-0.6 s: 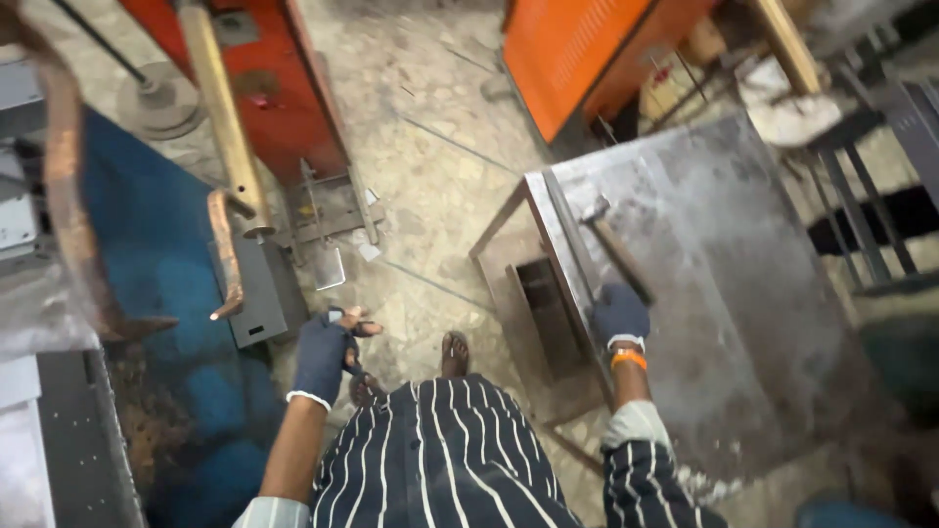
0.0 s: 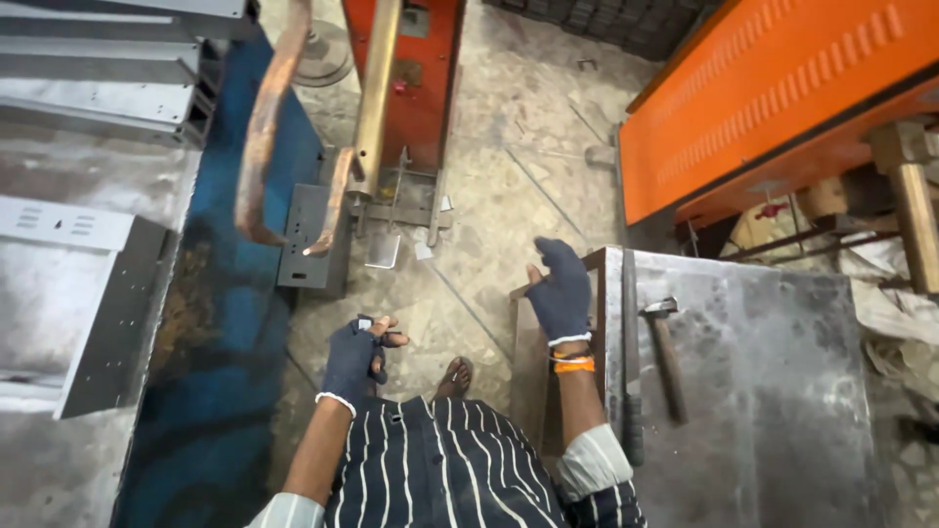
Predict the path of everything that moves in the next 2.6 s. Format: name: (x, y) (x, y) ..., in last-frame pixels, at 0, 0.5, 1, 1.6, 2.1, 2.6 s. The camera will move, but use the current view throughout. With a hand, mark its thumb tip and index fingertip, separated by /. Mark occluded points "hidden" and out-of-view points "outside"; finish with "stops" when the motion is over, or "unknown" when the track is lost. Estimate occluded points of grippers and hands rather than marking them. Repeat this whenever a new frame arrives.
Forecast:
grey rectangular sheet-metal frame: (51, 308) (51, 308) (51, 308) outside outside (241, 398)
left hand: (385, 321)/(393, 325) (284, 319)/(296, 328) (69, 264)/(103, 274) (139, 259)/(133, 262) (219, 301)/(214, 299) (441, 378)/(434, 368)
right hand: (530, 267)/(539, 241) (342, 307)/(331, 281) (173, 289)/(166, 258) (219, 289)/(222, 267) (320, 319)/(322, 305) (461, 334)/(443, 324)

